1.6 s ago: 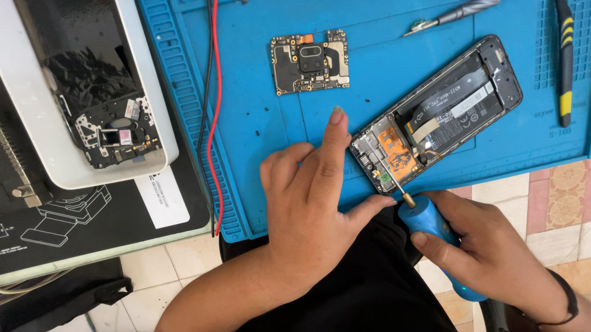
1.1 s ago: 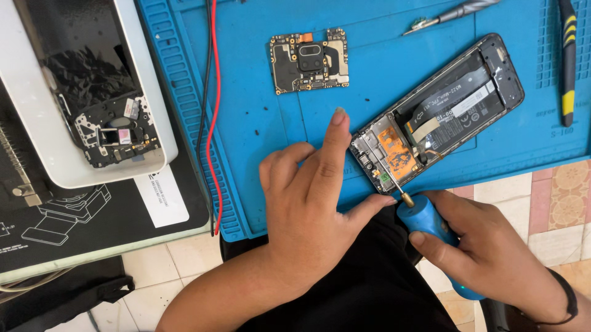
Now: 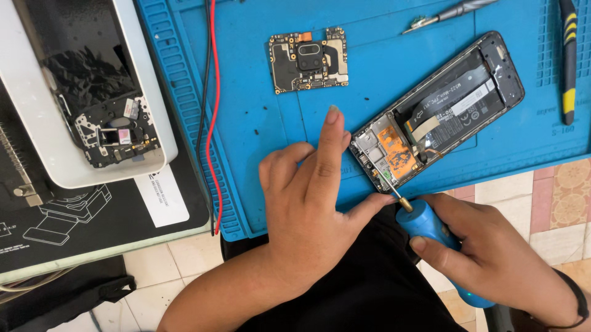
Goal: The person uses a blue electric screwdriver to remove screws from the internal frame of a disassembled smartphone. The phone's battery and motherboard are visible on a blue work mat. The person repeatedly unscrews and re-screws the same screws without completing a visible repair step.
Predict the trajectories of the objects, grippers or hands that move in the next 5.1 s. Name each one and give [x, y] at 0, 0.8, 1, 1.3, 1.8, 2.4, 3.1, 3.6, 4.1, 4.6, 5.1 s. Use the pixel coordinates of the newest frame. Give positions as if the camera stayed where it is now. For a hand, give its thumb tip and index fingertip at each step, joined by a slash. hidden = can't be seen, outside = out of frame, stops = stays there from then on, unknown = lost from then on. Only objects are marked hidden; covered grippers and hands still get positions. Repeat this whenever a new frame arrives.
blue electric screwdriver: [435, 239] [437, 239] [435, 238] [435, 238] [442, 235] [451, 235] [458, 234] [457, 233] [459, 231] [469, 228] [466, 226]
opened smartphone frame with battery: [437, 112] [437, 112] [437, 112] [437, 112] [450, 106] [451, 103] [458, 99] stops
left hand: [390, 203]/[332, 112] [397, 201]/[334, 113] [399, 202]/[336, 112] [399, 206]/[346, 119] [387, 195]/[353, 117] [397, 188]/[352, 106] [411, 190]/[356, 99] [416, 188]/[359, 96] [421, 187]/[367, 93] [422, 184]/[369, 86] [422, 182]/[371, 83]
right hand: [421, 246]/[416, 202] [422, 244]/[419, 207] [421, 242]/[417, 208] [422, 242]/[416, 205] [428, 242]/[419, 208] [437, 243]/[425, 202] [441, 242]/[431, 194] [443, 240]/[433, 197] [445, 239]/[436, 197] [452, 232]/[440, 198] [449, 231]/[438, 199]

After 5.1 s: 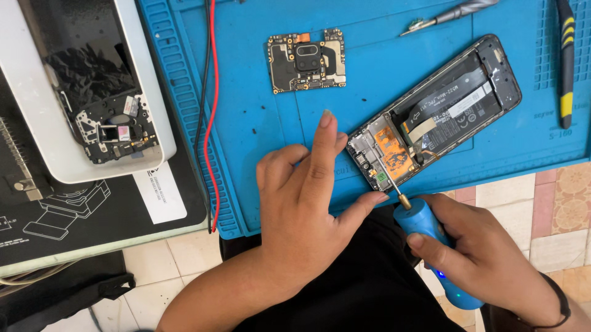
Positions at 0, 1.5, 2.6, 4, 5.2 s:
blue electric screwdriver: [429, 238] [445, 275] [500, 260] [468, 265] [451, 276]
left hand: [382, 200]/[326, 116] [358, 291]/[356, 273] [231, 162]/[265, 133] [372, 204]/[365, 149] [399, 216]/[367, 141]
right hand: [413, 242]/[408, 211] [423, 287]/[420, 263] [474, 260]/[477, 234] [475, 243]/[447, 225] [436, 286]/[418, 237]

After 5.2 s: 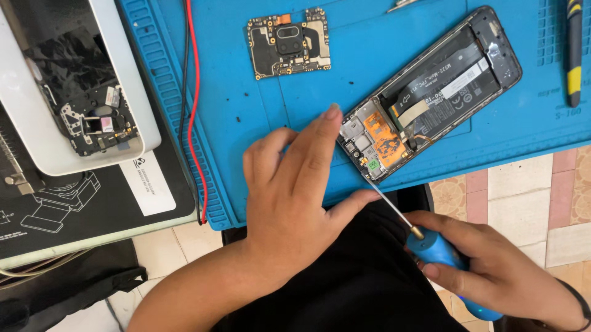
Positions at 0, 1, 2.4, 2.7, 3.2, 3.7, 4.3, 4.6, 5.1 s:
blue electric screwdriver: [442, 261] [446, 256] [439, 258] [436, 255] [435, 252] [433, 249] [433, 248] [434, 248] [442, 254]
left hand: [378, 196]/[334, 115] [373, 189]/[336, 107] [375, 192]/[351, 115] [372, 194]/[350, 123] unknown
right hand: [426, 272]/[409, 222] [430, 271]/[416, 205] [422, 270]/[408, 206] [418, 269]/[405, 205] [417, 265]/[405, 202] [416, 265]/[403, 200] [416, 264]/[404, 200] [415, 263]/[403, 197] [426, 270]/[414, 206]

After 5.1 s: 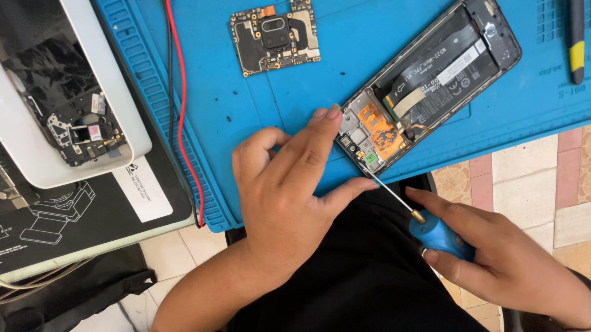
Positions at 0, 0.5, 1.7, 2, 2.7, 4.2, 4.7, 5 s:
blue electric screwdriver: [446, 243] [444, 242] [481, 236] [473, 234] [462, 231] [468, 237] [487, 235] [540, 202]
opened smartphone frame with battery: [427, 82] [427, 85] [430, 84] [436, 84] [441, 81] [448, 93] [451, 92] [456, 89]
left hand: [372, 186]/[334, 112] [373, 184]/[339, 119] [375, 176]/[341, 113] [378, 177]/[341, 109] [381, 177]/[345, 104] [385, 191]/[361, 119] [387, 190]/[355, 114] [387, 178]/[355, 110]
right hand: [430, 260]/[415, 194] [426, 259]/[411, 192] [463, 252]/[448, 188] [458, 253]/[442, 186] [447, 252]/[429, 184] [453, 262]/[429, 187] [472, 252]/[452, 182] [513, 214]/[508, 160]

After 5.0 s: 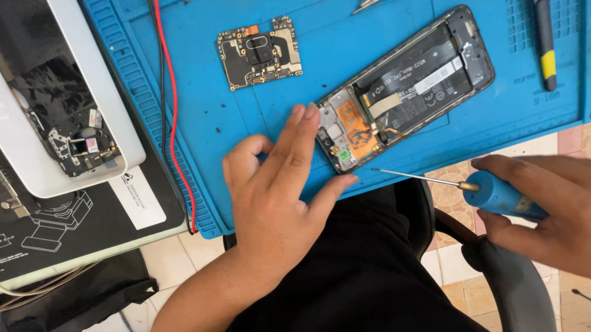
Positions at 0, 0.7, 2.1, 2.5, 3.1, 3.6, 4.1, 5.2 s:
blue electric screwdriver: [506, 198] [497, 148] [497, 138] [499, 136] [499, 136] [504, 137] [509, 128] [531, 137]
opened smartphone frame with battery: [404, 90] [403, 75] [407, 66] [410, 65] [413, 64] [425, 67] [437, 67] [444, 75]
left hand: [351, 176]/[310, 111] [375, 162]/[294, 84] [378, 153]/[308, 79] [381, 155]/[311, 77] [382, 152]/[315, 77] [391, 154]/[326, 80] [401, 154]/[335, 79] [403, 164]/[349, 93]
right hand: [483, 211]/[475, 159] [486, 159]/[471, 113] [491, 150]/[473, 108] [496, 148]/[476, 107] [496, 145]/[477, 108] [496, 152]/[482, 110] [504, 142]/[490, 102] [516, 148]/[501, 105]

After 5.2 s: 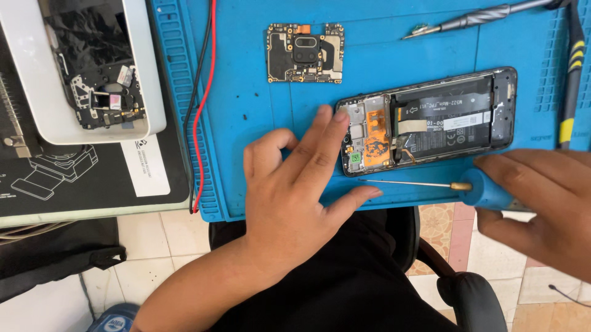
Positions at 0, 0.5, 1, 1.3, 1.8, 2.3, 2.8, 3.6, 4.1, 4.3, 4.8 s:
blue electric screwdriver: [495, 192] [462, 245] [433, 271] [427, 265] [419, 269] [460, 256] [488, 241] [474, 232] [474, 232] [473, 233] [477, 229]
opened smartphone frame with battery: [427, 121] [404, 150] [404, 150] [404, 150] [404, 150] [404, 150] [404, 150] [404, 144] [410, 148] [406, 147] [413, 144]
left hand: [376, 191]/[340, 116] [332, 266]/[325, 252] [292, 304]/[287, 296] [294, 292]/[289, 287] [286, 299]/[285, 291] [234, 194]/[228, 186] [223, 151]/[213, 145] [333, 201]/[343, 189] [335, 221]/[328, 211] [340, 210]/[360, 181] [352, 212]/[349, 198]
right hand: [481, 199]/[476, 157] [429, 270]/[425, 231] [403, 292]/[399, 262] [391, 281]/[396, 258] [386, 289]/[389, 268] [435, 251]/[441, 238] [450, 231]/[463, 206] [438, 228]/[451, 205] [443, 225]/[452, 204] [443, 226]/[452, 205] [447, 221]/[456, 201]

